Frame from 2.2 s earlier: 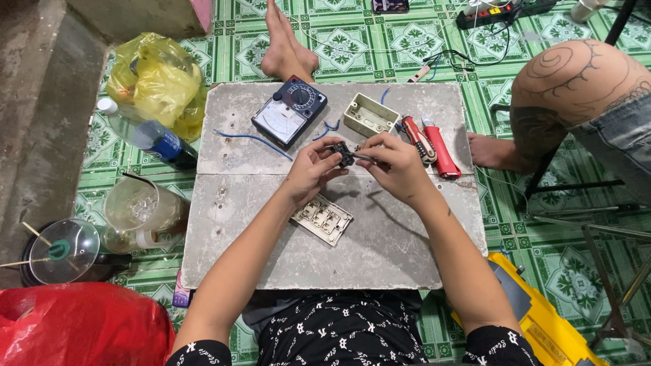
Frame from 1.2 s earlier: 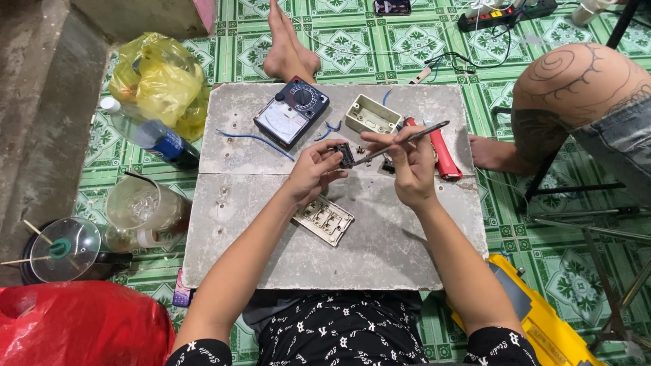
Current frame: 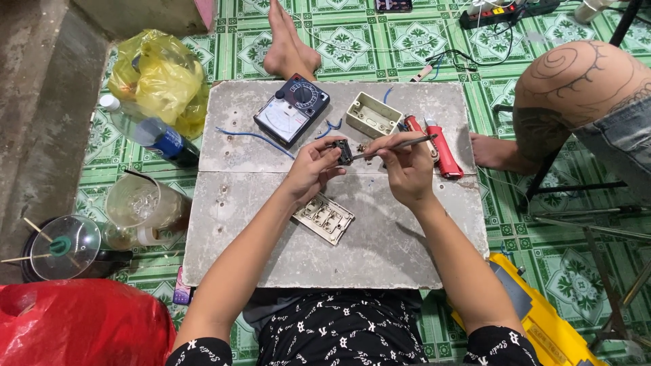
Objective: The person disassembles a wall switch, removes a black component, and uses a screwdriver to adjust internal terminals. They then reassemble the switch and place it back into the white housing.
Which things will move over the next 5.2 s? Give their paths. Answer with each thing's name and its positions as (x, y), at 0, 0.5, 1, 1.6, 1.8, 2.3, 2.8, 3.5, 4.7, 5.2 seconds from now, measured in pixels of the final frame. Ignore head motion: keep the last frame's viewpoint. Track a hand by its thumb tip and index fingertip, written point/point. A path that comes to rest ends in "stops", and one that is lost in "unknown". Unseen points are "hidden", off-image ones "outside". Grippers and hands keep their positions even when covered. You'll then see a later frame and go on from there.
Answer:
black switch module: (343, 153) (340, 150) (326, 144) (325, 144) (326, 144) (327, 145) (328, 147) stops
metal screwdriver shaft: (395, 146) (398, 140) (373, 136) (357, 160) (357, 160) (359, 160) (363, 160) (361, 162) (363, 163) (362, 152)
left hand: (338, 149)/(344, 140) (334, 148)/(340, 137) (322, 139)/(331, 129) (322, 139)/(328, 129) (323, 140)/(329, 130) (324, 141)/(330, 131) (327, 143)/(331, 133) (327, 142)/(332, 132) (329, 144)/(333, 133) (331, 148)/(334, 138)
right hand: (381, 148)/(390, 145) (411, 134)/(396, 133) (377, 152)/(371, 142) (367, 160)/(364, 156) (366, 162)/(362, 157) (367, 164)/(366, 155) (367, 166)/(369, 155) (370, 163)/(373, 158) (369, 168)/(374, 159) (370, 156)/(369, 149)

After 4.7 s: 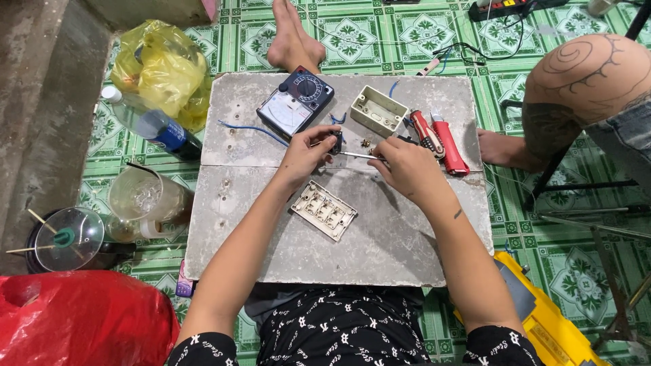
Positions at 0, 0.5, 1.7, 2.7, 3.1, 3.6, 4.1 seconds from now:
black switch module: (335, 142) (335, 145) (323, 129) (335, 141) (341, 147) (343, 151) (343, 153)
metal screwdriver shaft: (372, 158) (374, 146) (351, 176) stops
left hand: (335, 138)/(338, 128) (337, 143)/(339, 132) (315, 123)/(324, 113) (328, 135)/(338, 119) (333, 141)/(344, 128) (335, 144)/(347, 133) (338, 145)/(349, 133)
right hand: (375, 163)/(380, 155) (377, 151)/(375, 144) (348, 168)/(348, 155) (358, 153)/(353, 140) (355, 155)/(356, 147) (356, 155)/(357, 155) (357, 156)/(355, 158)

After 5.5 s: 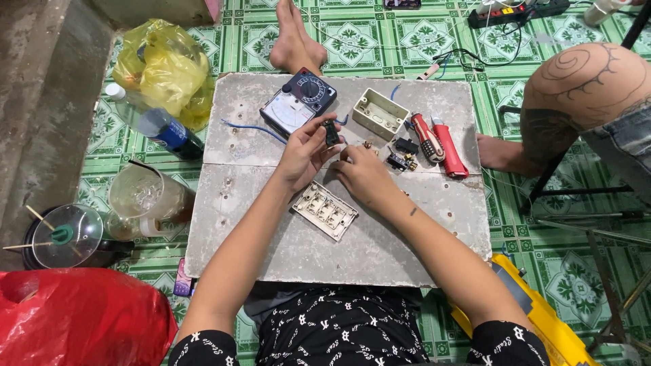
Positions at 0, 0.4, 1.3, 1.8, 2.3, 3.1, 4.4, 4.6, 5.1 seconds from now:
black switch module: (331, 133) (335, 136) (346, 145) (336, 134) (327, 130) (342, 142) (351, 149) stops
metal screwdriver shaft: (360, 177) (360, 177) (362, 172) (362, 171) (367, 163) (408, 143) (402, 145) (397, 148) (398, 142)
left hand: (323, 127)/(333, 113) (329, 133)/(336, 124) (341, 143)/(345, 134) (329, 133)/(334, 123) (320, 127)/(326, 117) (335, 138)/(344, 130) (345, 143)/(352, 137) stops
right hand: (335, 173)/(337, 167) (350, 160)/(351, 157) (352, 155)/(352, 151) (371, 175)/(373, 171) (374, 167)/(364, 166) (382, 150)/(378, 150) (378, 148)/(378, 136) (385, 148)/(370, 139) (385, 144)/(379, 138)

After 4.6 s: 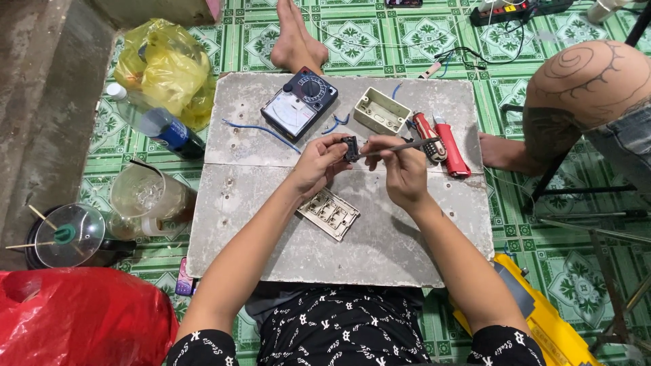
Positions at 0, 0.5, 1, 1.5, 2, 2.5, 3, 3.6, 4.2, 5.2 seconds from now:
black switch module: (351, 149) (349, 147) (349, 148) (349, 147) (335, 139) (335, 155) (344, 178) (332, 202) (332, 203) (325, 203)
metal screwdriver shaft: (395, 148) (396, 143) (395, 142) (397, 146) (374, 156) (353, 169) (337, 153) stops
left hand: (344, 144)/(351, 137) (343, 143)/(349, 136) (344, 143)/(350, 136) (343, 142)/(348, 135) (331, 131)/(332, 123) (341, 160)/(339, 139) (324, 177)/(322, 155) (326, 225)/(320, 198) (329, 226)/(320, 200) (336, 224)/(324, 187)
right hand: (384, 149)/(369, 140) (384, 145)/(378, 139) (373, 146)/(374, 138) (376, 147)/(387, 144) (368, 156)/(371, 146) (361, 177)/(364, 169) (346, 191)/(340, 164) (337, 218)/(334, 190) (335, 218)/(329, 191) (365, 158)/(370, 155)

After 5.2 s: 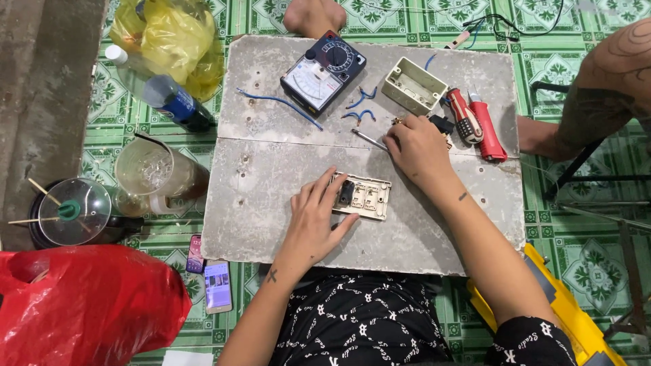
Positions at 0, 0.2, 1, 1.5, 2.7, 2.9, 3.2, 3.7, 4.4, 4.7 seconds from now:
metal screwdriver shaft: (375, 143) (375, 143) (375, 143) (375, 143) (382, 151) (381, 152) (382, 150) (388, 159) (430, 203) (438, 216)
left hand: (357, 215)/(345, 175) (351, 210)/(347, 176) (345, 207)/(351, 183) (344, 207)/(350, 184) (349, 214)/(355, 186) (347, 214)/(355, 187) (347, 214)/(356, 186) (340, 211)/(357, 188) (344, 210)/(355, 192) (344, 211)/(354, 195)
right hand: (387, 142)/(393, 138) (385, 140)/(389, 133) (386, 134)/(393, 133) (372, 179)/(369, 179) (401, 165)/(398, 154) (400, 165)/(396, 157) (397, 165)/(394, 156) (404, 172)/(399, 161) (435, 234)/(415, 218) (427, 228)/(421, 227)

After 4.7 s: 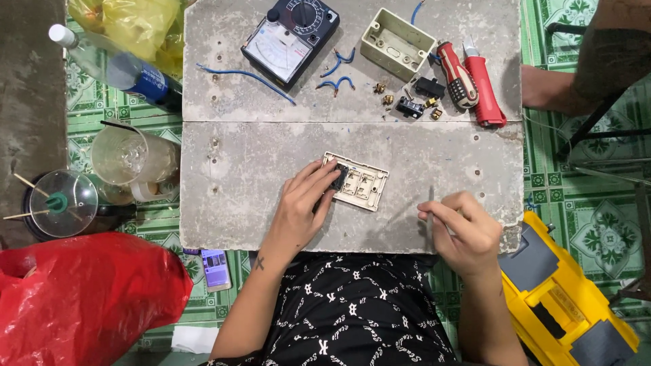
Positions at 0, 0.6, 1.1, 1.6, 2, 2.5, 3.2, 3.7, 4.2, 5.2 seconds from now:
metal screwdriver shaft: (430, 219) (371, 199) (371, 200) (373, 201) (373, 203) (377, 203) (369, 203) (387, 194) (380, 183) (415, 157)
right hand: (427, 209)/(420, 209) (385, 200)/(378, 194) (382, 203)/(374, 195) (384, 208)/(381, 203) (381, 206)/(384, 205) (379, 208)/(385, 202) (381, 206)/(385, 206) (390, 197)/(392, 195) (385, 189)/(387, 185) (419, 167)/(422, 162)

